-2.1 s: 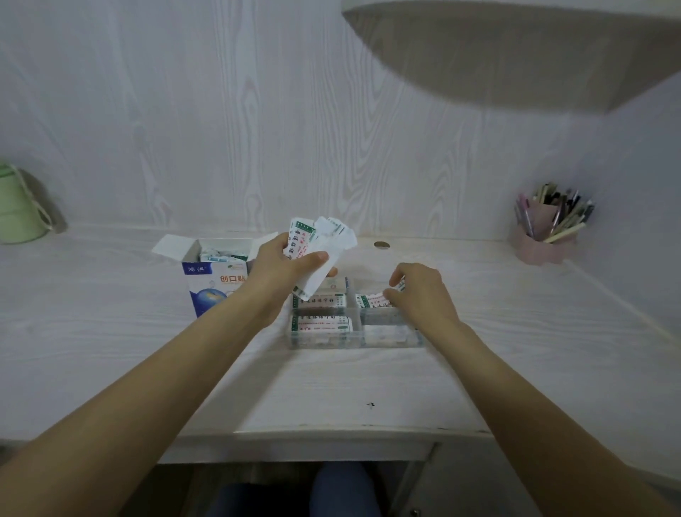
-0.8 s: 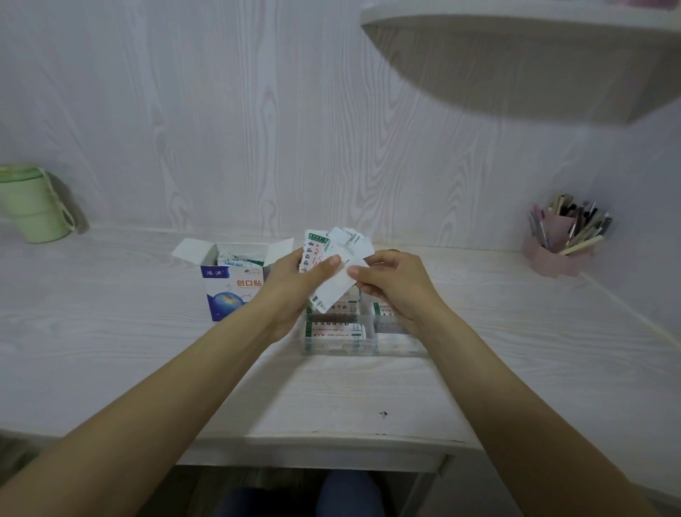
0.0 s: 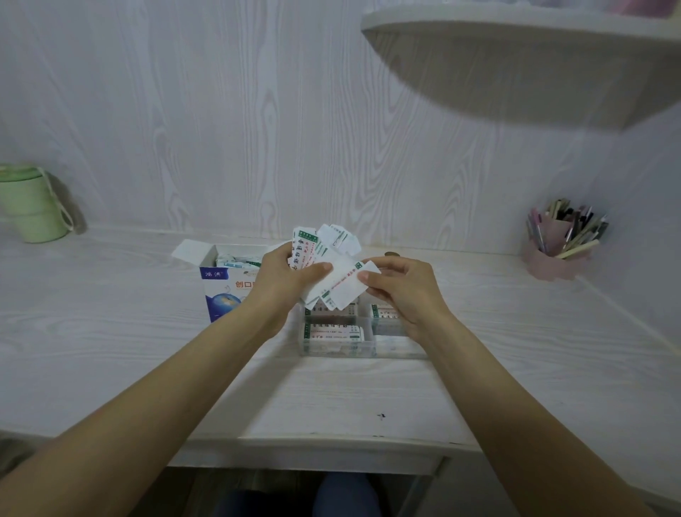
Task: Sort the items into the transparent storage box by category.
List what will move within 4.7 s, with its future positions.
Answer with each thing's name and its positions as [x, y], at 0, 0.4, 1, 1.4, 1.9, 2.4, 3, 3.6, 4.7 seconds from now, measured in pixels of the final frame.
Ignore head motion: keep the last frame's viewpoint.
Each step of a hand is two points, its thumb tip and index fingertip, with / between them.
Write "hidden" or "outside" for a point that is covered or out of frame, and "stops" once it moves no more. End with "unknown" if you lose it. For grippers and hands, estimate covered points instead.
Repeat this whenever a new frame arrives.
fanned bunch of wrapped bandages: [322, 254] [338, 260] [332, 258] [346, 250] [334, 230] [338, 239] stops
pair of green and white wrapped bandages: [351, 285] [364, 283] [396, 271] [365, 278] [389, 267] [387, 299] stops
left hand: [330, 267]/[325, 248] [351, 282]/[341, 255] [341, 278]/[331, 252] [359, 279]/[352, 257] [343, 252]/[337, 230] [346, 261]/[342, 238] [345, 260]/[340, 236] [349, 261]/[344, 238] [354, 265]/[344, 241]
right hand: [359, 276]/[359, 266] [374, 269]/[379, 263] [412, 246]/[409, 258] [368, 282]/[378, 264] [398, 267]/[396, 263] [396, 289]/[393, 290] [380, 287]/[382, 289] [398, 295]/[413, 285] [369, 243]/[368, 259]

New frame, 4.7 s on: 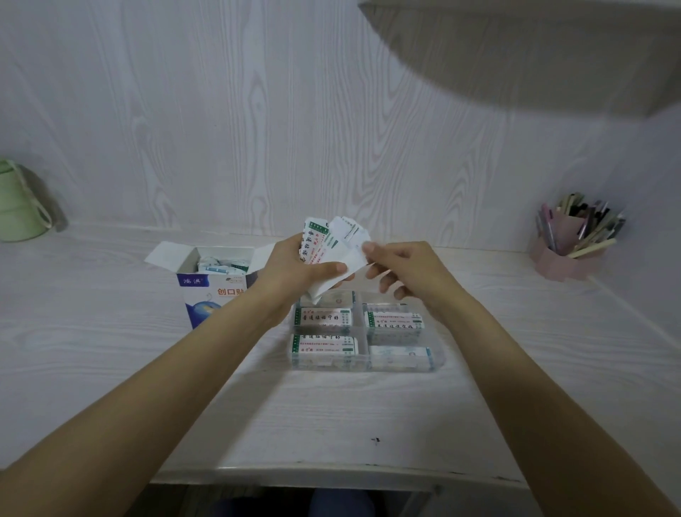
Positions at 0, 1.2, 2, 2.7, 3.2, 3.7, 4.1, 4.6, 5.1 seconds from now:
fanned bunch of wrapped bandages: [331, 242] [286, 226] [283, 224] [294, 233] [283, 229] [275, 227] [276, 228] [295, 238] [336, 234]
white wrapped bandage: [343, 268] [332, 292] [321, 298] [321, 300] [321, 300] hidden hidden hidden hidden
white wrapped bandage: hidden hidden hidden [314, 252] [327, 254] [327, 287] [320, 297] [329, 299] [329, 299]
green and white wrapped bandage: hidden hidden hidden hidden [278, 265] [270, 263] [270, 266] [301, 276] [369, 261]
left hand: [347, 271]/[337, 243] [298, 243]/[292, 225] [298, 242]/[291, 225] [316, 257]/[306, 234] [285, 231]/[287, 224] [277, 229]/[279, 219] [283, 233]/[280, 222] [305, 241]/[313, 243] [334, 241]/[336, 236]
right hand: [364, 247]/[364, 264] [335, 285]/[332, 280] [331, 292]/[328, 297] [310, 237]/[317, 239] [346, 233]/[343, 245] [343, 281]/[339, 273] [329, 281]/[332, 278] [308, 264]/[319, 252] [382, 260]/[383, 254]

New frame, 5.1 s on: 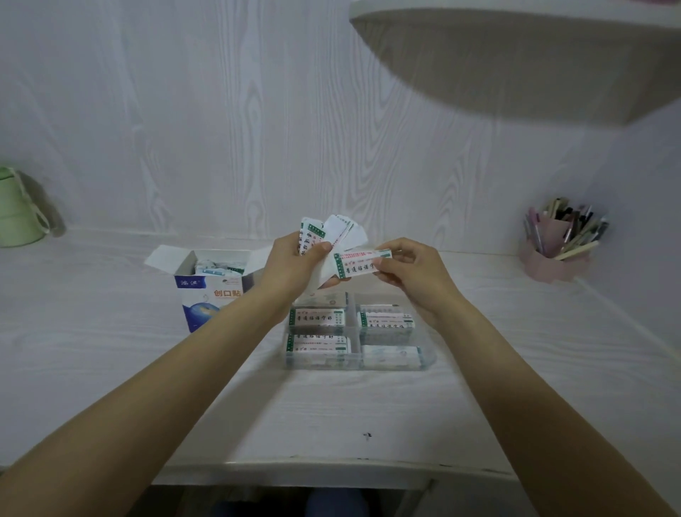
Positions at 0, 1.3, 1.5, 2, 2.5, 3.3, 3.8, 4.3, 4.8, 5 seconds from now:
fanned bunch of wrapped bandages: [330, 237] [329, 237] [335, 239] [317, 232] [320, 235] [327, 240] [328, 243] [321, 233] stops
green and white wrapped bandage: [362, 262] [380, 305] [380, 305] [380, 305] hidden hidden hidden hidden hidden hidden
green and white wrapped bandage: hidden [333, 260] [340, 265] [363, 251] [382, 298] [381, 306] [381, 306] [381, 306] hidden hidden
green and white wrapped bandage: hidden hidden hidden hidden hidden hidden [335, 269] [361, 257] [373, 303] [374, 306]
left hand: [328, 244]/[330, 239] [326, 240]/[330, 238] [334, 243]/[338, 243] [313, 238]/[317, 233] [318, 242]/[322, 236] [332, 250]/[332, 243] [334, 243]/[348, 251] [317, 240]/[319, 231] stops
right hand: [375, 261]/[375, 256] [370, 261]/[372, 279] [344, 256]/[349, 269] [380, 249]/[380, 247] [385, 289]/[382, 287] [369, 228]/[368, 231] [339, 252]/[346, 238] [374, 256]/[376, 251] [394, 299]/[383, 298] [391, 298]/[378, 297]

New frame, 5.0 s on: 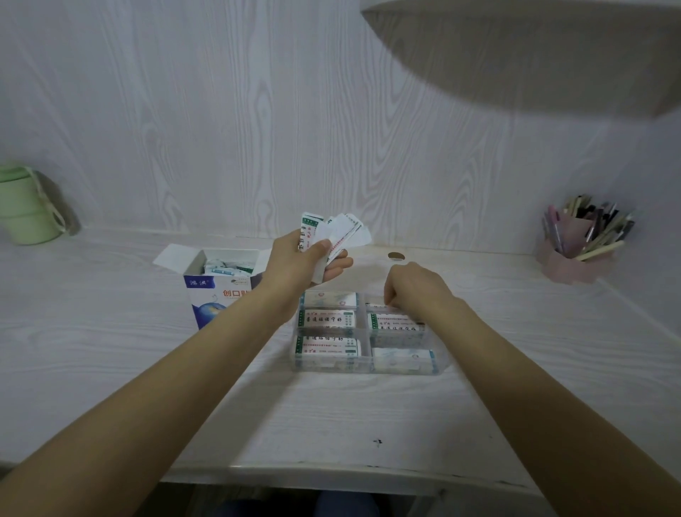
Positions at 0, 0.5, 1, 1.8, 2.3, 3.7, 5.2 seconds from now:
green and white wrapped bandage: hidden hidden [353, 257] [390, 300] [385, 309] [385, 309] hidden
green and white wrapped bandage: hidden hidden hidden hidden hidden [344, 267] [381, 304]
left hand: [327, 243]/[330, 235] [334, 249]/[335, 237] [340, 243]/[343, 240] [326, 238]/[330, 233] [327, 244]/[332, 238] [337, 258]/[337, 234] [334, 265]/[329, 233]
right hand: [401, 299]/[388, 298] [391, 253]/[386, 261] [357, 248]/[367, 235] [401, 293]/[399, 284] [396, 262]/[386, 261] [345, 246]/[359, 249] [392, 298]/[395, 296]

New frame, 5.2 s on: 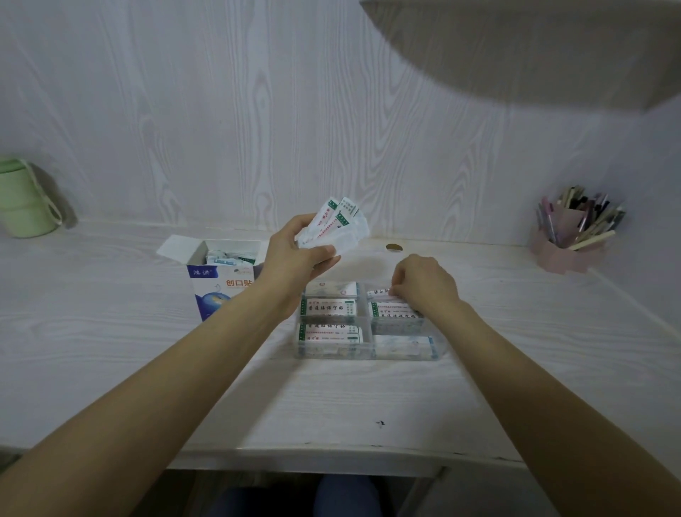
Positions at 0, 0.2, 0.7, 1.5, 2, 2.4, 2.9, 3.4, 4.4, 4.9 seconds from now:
fanned bunch of wrapped bandages: [335, 224] [336, 224] [343, 225] [338, 226] [341, 225] [342, 223] [338, 224] [340, 225] [345, 226] [350, 220]
green and white wrapped bandage: hidden hidden hidden [350, 261] [389, 249] [395, 284] [388, 296] [392, 294] hidden hidden
green and white wrapped bandage: hidden hidden hidden hidden [350, 238] [348, 236] [344, 236] [349, 251] [386, 292] [393, 295]
left hand: [336, 254]/[331, 222] [337, 254]/[330, 222] [346, 255]/[339, 222] [341, 239]/[332, 218] [342, 241]/[332, 221] [343, 240]/[335, 220] [338, 242]/[330, 221] [349, 246]/[336, 220] [341, 239]/[335, 222] [346, 238]/[346, 223]
right hand: [391, 287]/[395, 285] [392, 286]/[397, 274] [351, 236]/[360, 230] [364, 255]/[366, 247] [405, 234]/[401, 247] [403, 281]/[398, 273] [394, 289]/[386, 288] [362, 230]/[367, 240] [400, 289]/[398, 284] [383, 248]/[383, 247]

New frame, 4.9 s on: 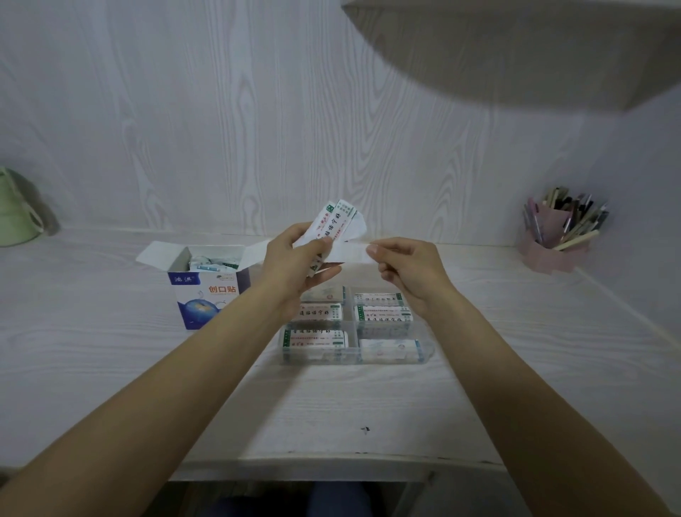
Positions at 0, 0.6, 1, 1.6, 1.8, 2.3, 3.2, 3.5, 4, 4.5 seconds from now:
fanned bunch of wrapped bandages: [333, 224] [327, 228] [326, 227] [328, 229] [329, 233] [341, 234] [335, 240] [330, 238] [336, 243] [317, 241]
green and white wrapped bandage: [349, 252] [371, 295] [370, 294] [370, 295] [375, 297] [375, 297] hidden hidden hidden hidden
green and white wrapped bandage: hidden hidden hidden hidden [340, 236] [363, 256] [369, 297] [378, 298] [378, 298] hidden
green and white wrapped bandage: hidden hidden hidden hidden hidden hidden [347, 252] [355, 254] [361, 260] [376, 289]
left hand: [329, 241]/[329, 227] [321, 243]/[321, 229] [321, 243]/[321, 228] [323, 245]/[322, 230] [332, 252]/[326, 233] [334, 242]/[340, 236] [322, 246]/[327, 238] [336, 255]/[332, 239] [340, 256]/[343, 246] [320, 247]/[322, 239]
right hand: [367, 251]/[367, 250] [387, 291]/[386, 288] [386, 292]/[395, 279] [384, 280]/[397, 268] [375, 210]/[363, 231] [370, 250]/[373, 243] [367, 284]/[375, 286] [358, 256]/[363, 249] [374, 253]/[377, 249] [386, 282]/[388, 272]

